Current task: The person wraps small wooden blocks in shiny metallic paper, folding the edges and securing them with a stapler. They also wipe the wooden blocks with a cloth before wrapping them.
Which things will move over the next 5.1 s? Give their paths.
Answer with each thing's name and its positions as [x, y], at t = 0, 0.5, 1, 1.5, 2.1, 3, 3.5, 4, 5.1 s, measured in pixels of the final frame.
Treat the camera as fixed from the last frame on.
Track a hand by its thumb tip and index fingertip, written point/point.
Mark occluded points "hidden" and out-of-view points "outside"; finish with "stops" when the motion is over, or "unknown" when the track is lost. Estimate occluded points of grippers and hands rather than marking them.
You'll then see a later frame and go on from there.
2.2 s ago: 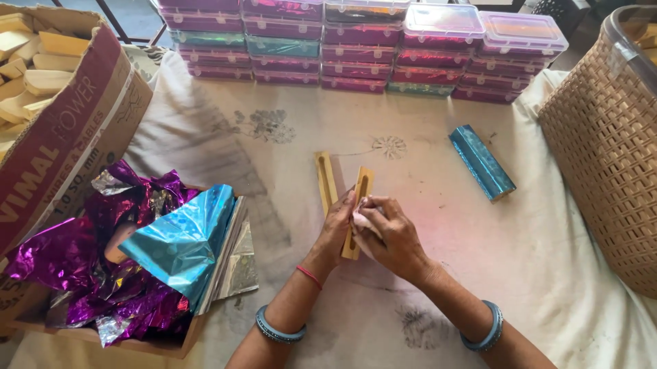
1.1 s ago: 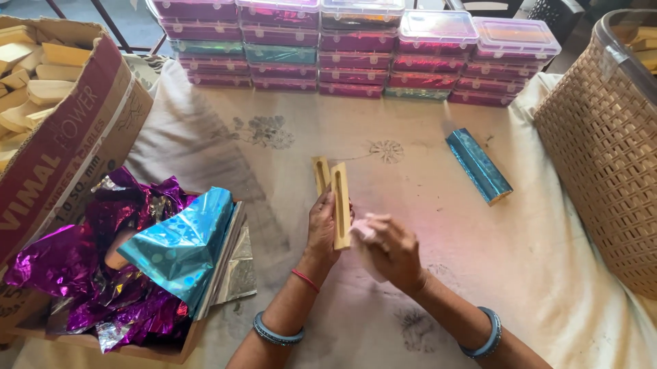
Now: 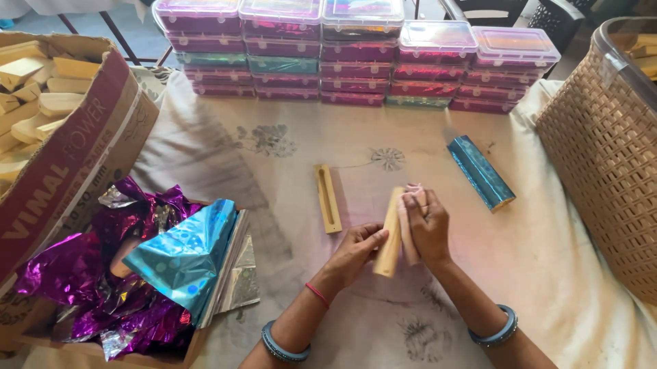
grooved wooden block: [390, 232] [370, 200] [385, 201] [450, 229] [484, 250] [444, 255] stops
grooved wooden block: [327, 199] [327, 199] [327, 199] [327, 199] [344, 199] [386, 226] stops
pale pink cloth: [411, 228] [368, 252] [378, 247] [417, 221] [434, 230] [392, 207] [371, 236] hidden [411, 221]
left hand: [385, 228]/[397, 227] [353, 209]/[362, 199] [360, 214]/[369, 201] [389, 240]/[390, 222] [348, 225]/[333, 193] [370, 239]/[363, 202] [366, 235]/[366, 198] [366, 240]/[370, 200] [369, 242]/[369, 204]
right hand: [411, 196]/[409, 192] [353, 241]/[376, 204] [366, 226]/[382, 197] [417, 191]/[418, 194] [429, 209]/[440, 199] [405, 218]/[399, 203] [379, 238]/[375, 232] [380, 236]/[384, 233] [412, 220]/[410, 217]

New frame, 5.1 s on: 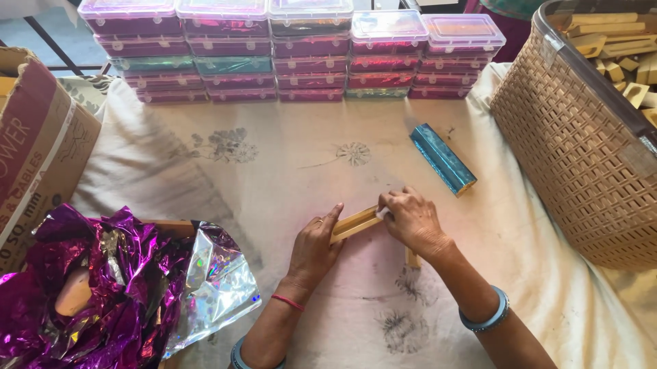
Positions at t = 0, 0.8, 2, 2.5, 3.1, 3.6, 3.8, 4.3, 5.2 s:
grooved wooden block: [359, 221] [354, 217] [332, 200] [302, 231] [329, 211] [344, 222] [341, 223] [352, 230] [343, 227]
pale pink cloth: [383, 213] [371, 201] [379, 213] [305, 273] [363, 218] [365, 194] [360, 194] [383, 217] [363, 201]
left hand: [343, 239]/[340, 201] [344, 230]/[339, 217] [304, 202]/[308, 203] [285, 202]/[291, 189] [318, 206]/[328, 189] [337, 217]/[348, 203] [336, 216]/[347, 203] [346, 226]/[357, 213] [335, 216]/[349, 206]
right hand: [384, 213]/[383, 210] [368, 215]/[370, 206] [372, 197]/[374, 176] [324, 277]/[307, 257] [360, 208]/[361, 191] [370, 203]/[362, 179] [363, 210]/[356, 186] [386, 195]/[374, 188] [365, 219]/[353, 211]

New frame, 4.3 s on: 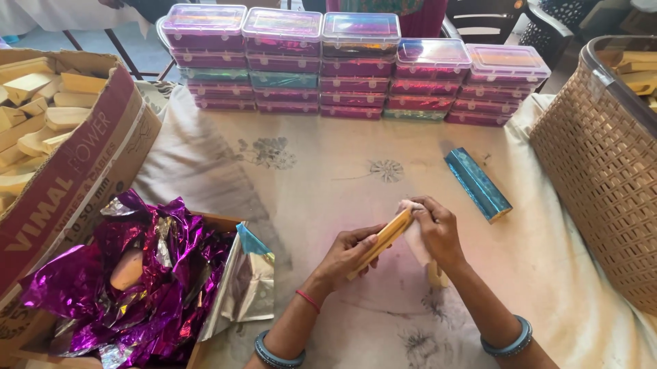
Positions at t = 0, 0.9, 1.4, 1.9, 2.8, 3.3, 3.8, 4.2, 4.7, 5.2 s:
grooved wooden block: [435, 269] [435, 269] [435, 269] [435, 269] [433, 239] [413, 258] [419, 267] [424, 257] [381, 235] [372, 239]
grooved wooden block: [382, 241] [374, 238] [370, 230] stops
pale pink cloth: [415, 231] [397, 213] [365, 276] [542, 270] [560, 301] stops
left hand: [376, 237]/[388, 226] [367, 226]/[380, 219] [355, 222]/[370, 215] [352, 218]/[365, 209] [352, 219]/[367, 211] [352, 218]/[369, 210] [351, 219]/[367, 211] [351, 219]/[367, 211] [358, 219]/[377, 208] [364, 224]/[375, 210]
right hand: [417, 211]/[406, 203] [396, 232]/[385, 222] [362, 281]/[362, 272] [512, 258]/[521, 251] [428, 251]/[431, 222] [412, 267]/[412, 239] [417, 279]/[421, 254] [415, 258]/[419, 227] [392, 216]/[390, 205] [386, 226]/[392, 208]

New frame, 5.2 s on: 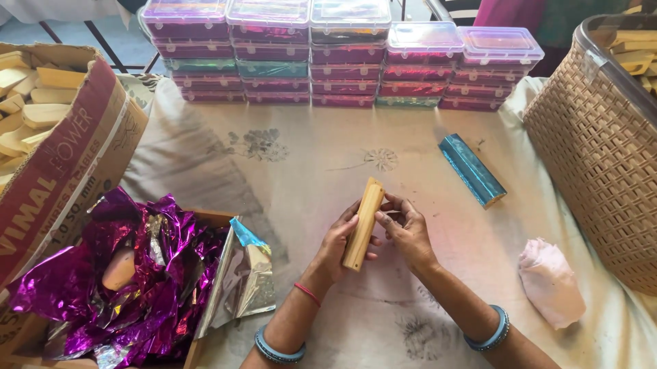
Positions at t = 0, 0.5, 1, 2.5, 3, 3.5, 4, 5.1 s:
grooved wooden block: [364, 228] [371, 228] [389, 225] [396, 230] [401, 227] [405, 219] [408, 229] [399, 232]
grooved wooden block: [360, 218] [365, 220] [383, 222] [390, 227] [397, 223] [402, 215] [408, 225] [399, 236]
left hand: [356, 213]/[367, 198] [364, 221]/[370, 198] [385, 236]/[386, 203] [392, 259]/[387, 242] [389, 256]/[386, 231] [381, 246]/[381, 222] [376, 248]/[377, 221] [371, 250]/[369, 217]
right hand: [378, 215]/[384, 196] [381, 212]/[402, 181] [390, 215]/[415, 170] [392, 235]/[389, 207] [404, 224]/[402, 201] [428, 207]/[424, 191] [437, 231]/[432, 215] [423, 245]/[415, 220]

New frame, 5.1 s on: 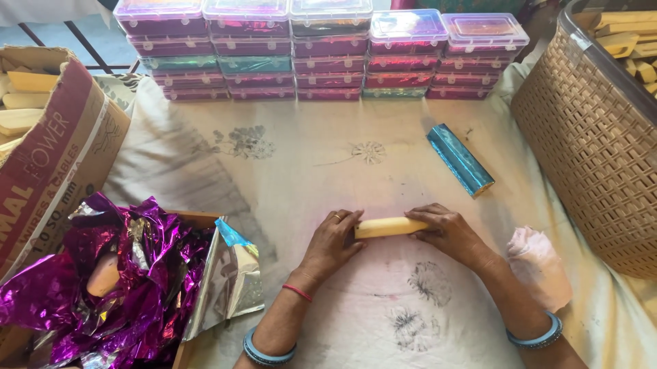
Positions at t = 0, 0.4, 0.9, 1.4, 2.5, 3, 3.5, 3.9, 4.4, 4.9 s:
grooved wooden block: [391, 225] [409, 207] [410, 209] stops
grooved wooden block: [391, 230] [409, 212] [410, 214] stops
purple and silver foil sheet: [39, 292] [39, 292] [39, 292] [39, 292] [39, 292] [28, 294] [26, 292] outside [318, 231] [363, 224]
left hand: [364, 245]/[361, 212] [359, 240]/[356, 211] [357, 312]/[361, 274] [152, 351]/[139, 321] [30, 291]/outside outside outside outside [318, 234]/[324, 225] [325, 270]/[330, 263]
right hand: [416, 238]/[407, 213] [423, 225]/[424, 198] [414, 222]/[424, 195] [271, 271]/[258, 241] [263, 268]/[255, 248] [265, 267]/[255, 251] [265, 269]/[255, 254] [266, 264]/[258, 250] [336, 257]/[330, 225] [398, 246]/[382, 235]

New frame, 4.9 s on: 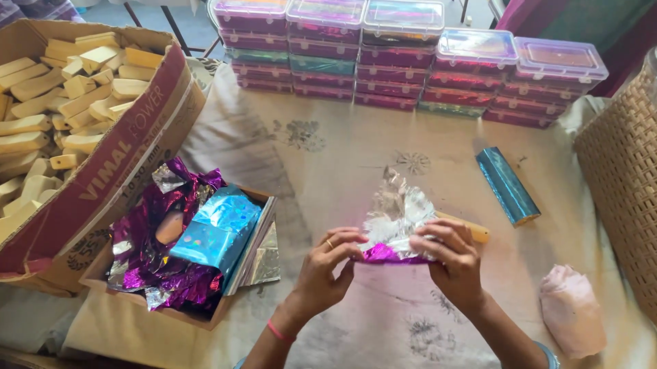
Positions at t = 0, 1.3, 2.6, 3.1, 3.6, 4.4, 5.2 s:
grooved wooden block: [454, 225] [454, 225] [461, 214] [497, 229] stops
grooved wooden block: [454, 231] [454, 231] [458, 218] [503, 226] stops
purple and silver foil sheet: [396, 223] [370, 242] [383, 234] [398, 231] [389, 226] [395, 233] [396, 238]
left hand: [353, 261]/[360, 255] [331, 204]/[325, 181] [404, 258]/[398, 218] [416, 262]/[414, 218] [370, 223]/[365, 195] [386, 269]/[391, 224] [412, 261]/[394, 224]
right hand: [428, 251]/[413, 237] [391, 286]/[385, 272] [462, 232]/[461, 206] [457, 232]/[457, 214] [392, 255]/[405, 209] [391, 260]/[401, 211] [413, 299]/[417, 243]

